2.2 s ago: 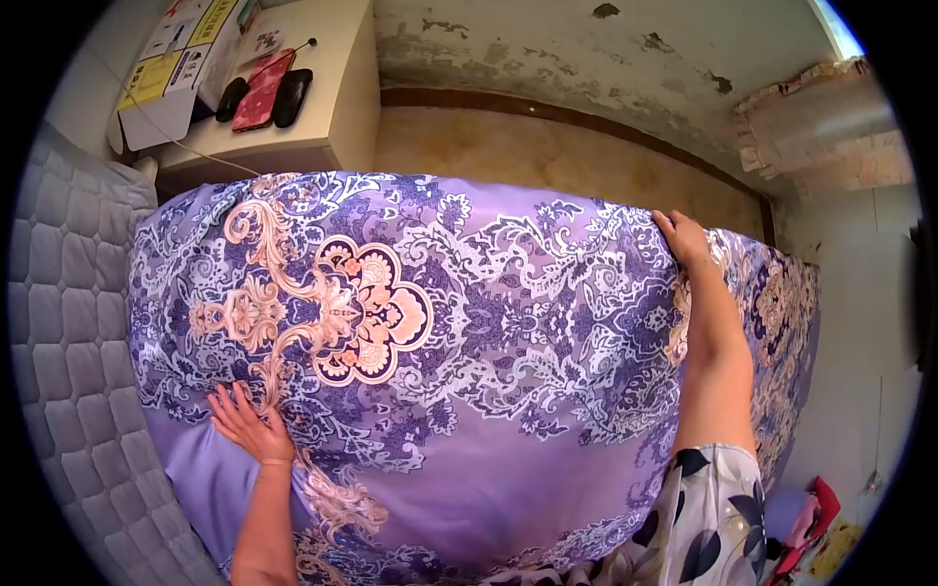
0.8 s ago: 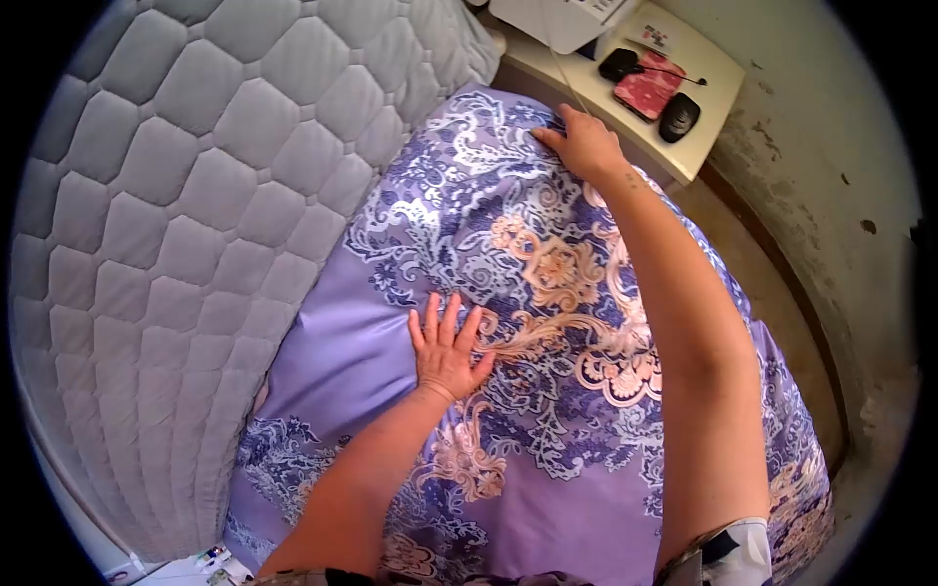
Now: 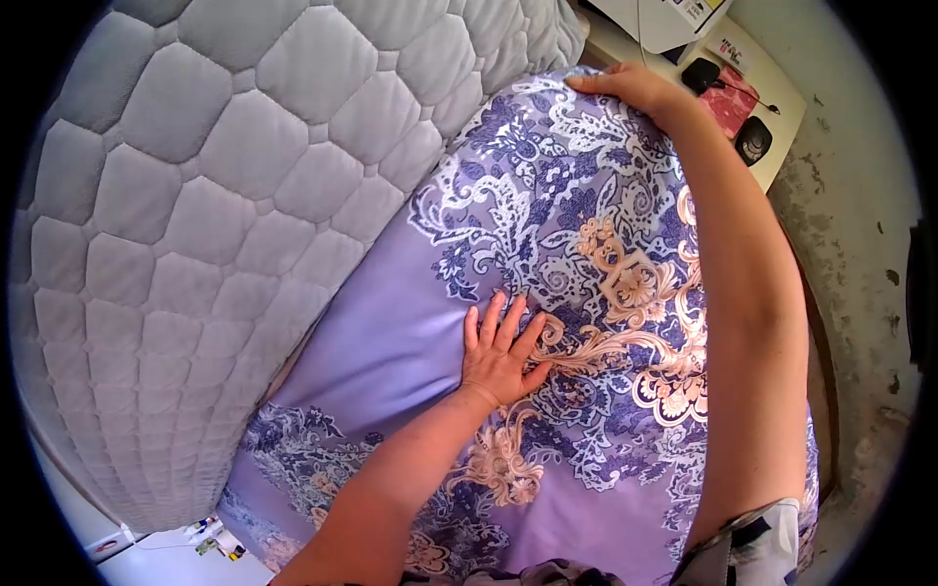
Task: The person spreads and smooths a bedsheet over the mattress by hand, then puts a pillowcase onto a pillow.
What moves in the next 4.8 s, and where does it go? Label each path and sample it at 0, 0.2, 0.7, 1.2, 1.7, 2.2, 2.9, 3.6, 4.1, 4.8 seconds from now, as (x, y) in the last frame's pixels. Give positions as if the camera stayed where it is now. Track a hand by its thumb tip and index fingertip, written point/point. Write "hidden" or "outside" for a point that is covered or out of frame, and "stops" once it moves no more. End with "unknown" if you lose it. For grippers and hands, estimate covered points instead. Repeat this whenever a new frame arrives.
purple patterned bedsheet: (542, 403) (556, 413) (544, 418) (554, 420) (567, 439) (593, 464) (549, 531) (457, 522) (442, 530) (449, 547)
left hand: (548, 362)/(542, 315) (547, 362)/(540, 315) (549, 362)/(541, 314) (548, 361)/(541, 315) (547, 358)/(542, 314) (548, 357)/(544, 314) (552, 347)/(538, 293) (400, 516)/(342, 480) (401, 524)/(342, 482) (400, 525)/(342, 484)
right hand: (568, 84)/(585, 100) (553, 83)/(571, 72) (528, 113)/(563, 111) (548, 159)/(564, 112) (618, 400)/(641, 368) (618, 519)/(649, 508) (620, 517)/(647, 507) (627, 517)/(650, 509) (634, 508)/(656, 500) outside

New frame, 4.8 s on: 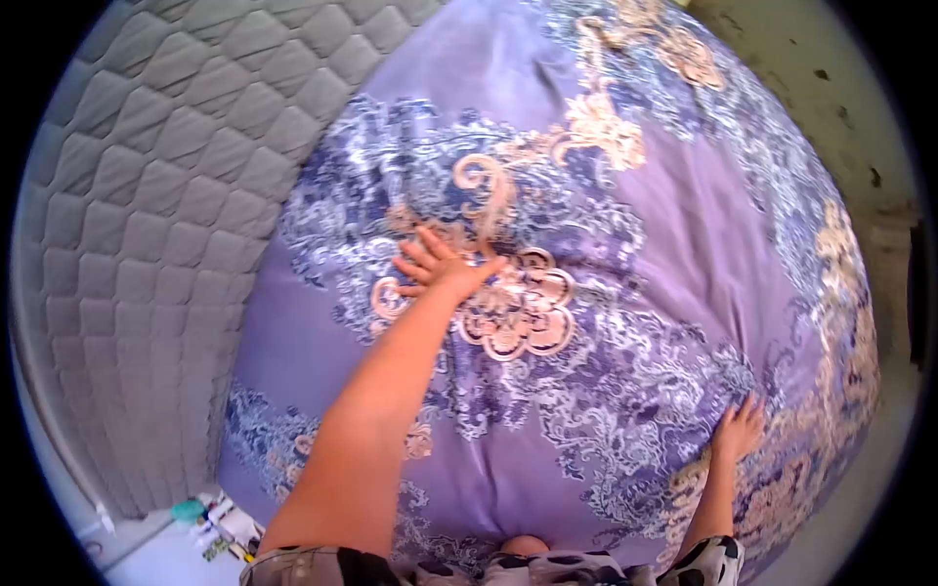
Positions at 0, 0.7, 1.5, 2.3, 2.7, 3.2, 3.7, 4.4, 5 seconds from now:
purple patterned bedsheet: (564, 308) (691, 403) (708, 489) (708, 543) outside outside outside outside outside
left hand: (503, 266)/(419, 233) (470, 213)/(384, 196) (597, 496)/(603, 478) (596, 495)/(601, 478) (592, 510)/(591, 497) outside/(574, 577) outside/(577, 584) outside outside
right hand: (726, 401)/(745, 386) (669, 426)/(696, 419) (669, 435)/(694, 421) (609, 576)/(622, 566) outside outside outside outside outside

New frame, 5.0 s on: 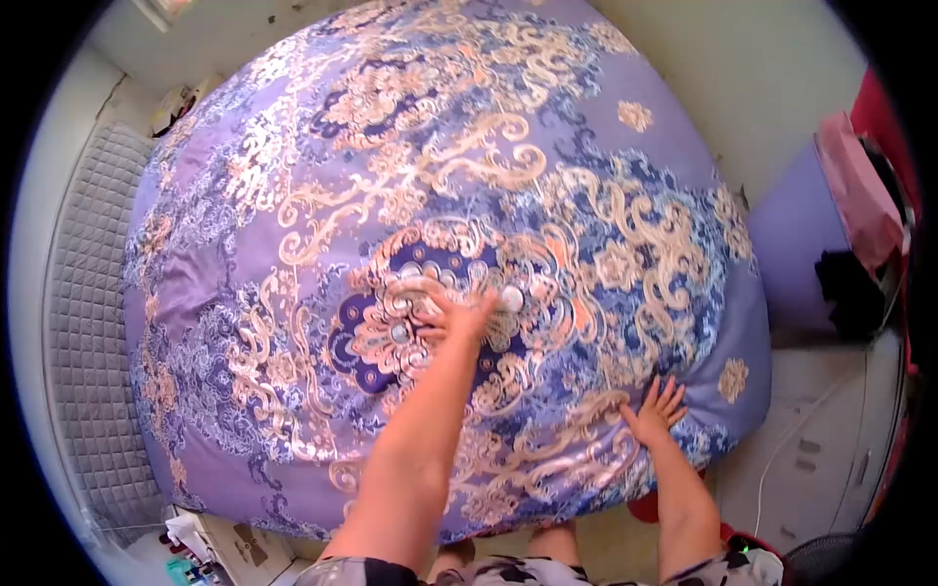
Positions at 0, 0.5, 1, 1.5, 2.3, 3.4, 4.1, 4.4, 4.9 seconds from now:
purple patterned bedsheet: (425, 242) (448, 185) (445, 188) (461, 203) (331, 242) stops
left hand: (499, 298)/(426, 299) (519, 296)/(438, 285) (514, 302)/(436, 290) (518, 302)/(440, 285) (520, 509)/(511, 456) outside/(514, 581) outside outside outside
right hand: (621, 410)/(661, 380) (498, 218)/(485, 188) (674, 156)/(680, 139) (747, 272)/(751, 261) unknown

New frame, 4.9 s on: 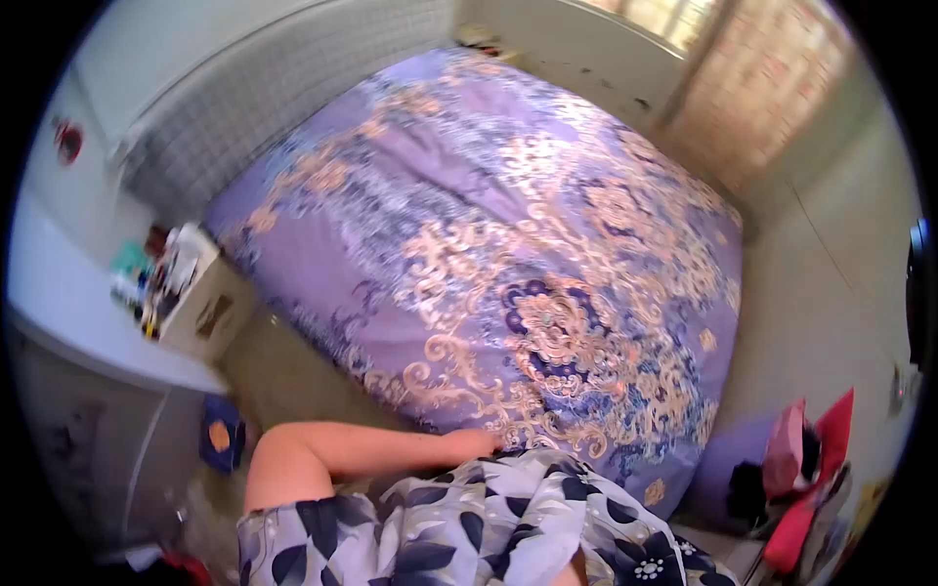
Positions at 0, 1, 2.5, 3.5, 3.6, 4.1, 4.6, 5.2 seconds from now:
purple and gray pillowcase: (830, 513) (830, 513) hidden (524, 386) (511, 371) stops
white cloth bundle: hidden hidden (843, 517) (843, 517) (843, 517) (832, 514) hidden (709, 338)
left hand: (495, 462)/(496, 457) (428, 461)/(427, 444) (660, 443)/(661, 434) (579, 421)/(578, 413) (593, 432)/(589, 425) (643, 453)/(636, 446) (612, 436)/(609, 427) (755, 395)/(753, 361)
right hand: (575, 495)/(577, 494) (442, 503)/(437, 493) unknown

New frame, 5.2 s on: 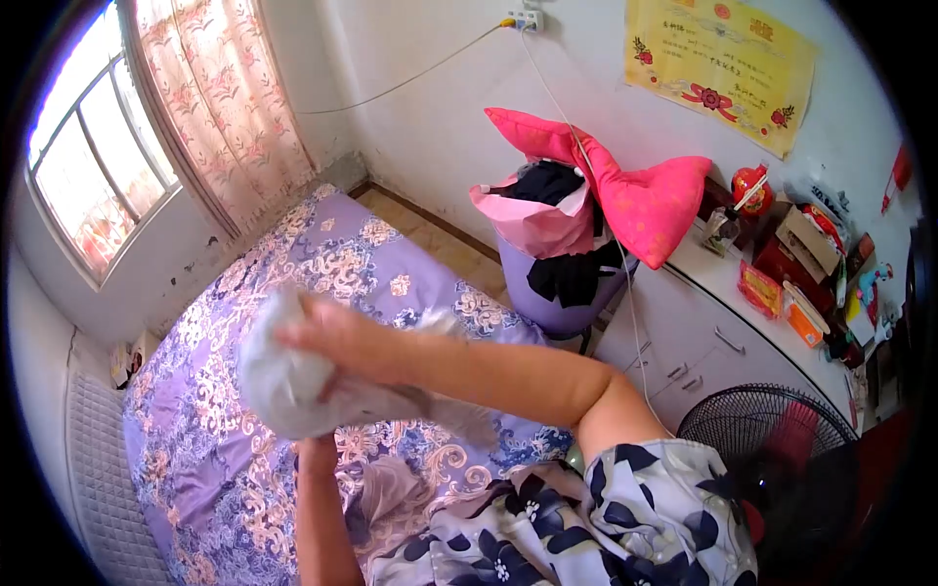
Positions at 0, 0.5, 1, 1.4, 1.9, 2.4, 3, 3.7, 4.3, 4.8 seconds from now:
pink pillow: (616, 183) (616, 182) (618, 169) (603, 78) hidden hidden (248, 411) (177, 524) (252, 575) (252, 575)
purple and gray pillowcase: (384, 501) (384, 501) (384, 501) (384, 501) (384, 501) (384, 501) (384, 501) (384, 501) (384, 501) (357, 495)
white cloth bundle: (315, 374) (399, 436) stops
left hand: (318, 401)/(301, 375) (376, 468)/(373, 463) (410, 423)/(407, 420) (406, 428)/(404, 425) unknown
right hand: (297, 318)/(293, 315) (626, 256)/(628, 256) (651, 192)/(651, 190) outside unknown

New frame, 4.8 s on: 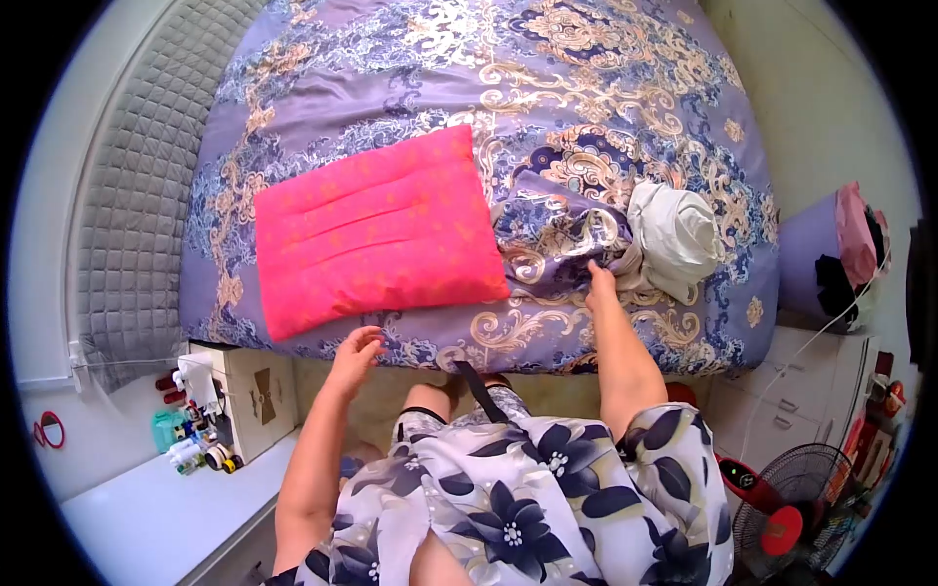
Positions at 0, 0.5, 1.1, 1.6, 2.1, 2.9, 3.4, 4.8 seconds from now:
pink pillow: (378, 231) (378, 231) (378, 231) (378, 231) (378, 231) (378, 231) (283, 225) (240, 266)
purple and gray pillowcase: (564, 237) (678, 241) (636, 414) (583, 308) (496, 232) (450, 260) (415, 263) (415, 263)
left hand: (378, 342)/(379, 330) (429, 294)/(432, 278) (575, 402)/(594, 391) (359, 198)/(362, 186) (237, 347)/(225, 357) (358, 350)/(346, 334) (245, 251)/(259, 244) (172, 299)/(175, 296)
right hand: (592, 260)/(597, 259) (829, 240)/(824, 201) (706, 561)/(670, 569) (757, 428)/(774, 356) (774, 309)/(763, 283) (437, 330)/(429, 319) (408, 394)/(408, 382) (351, 364)/(351, 359)

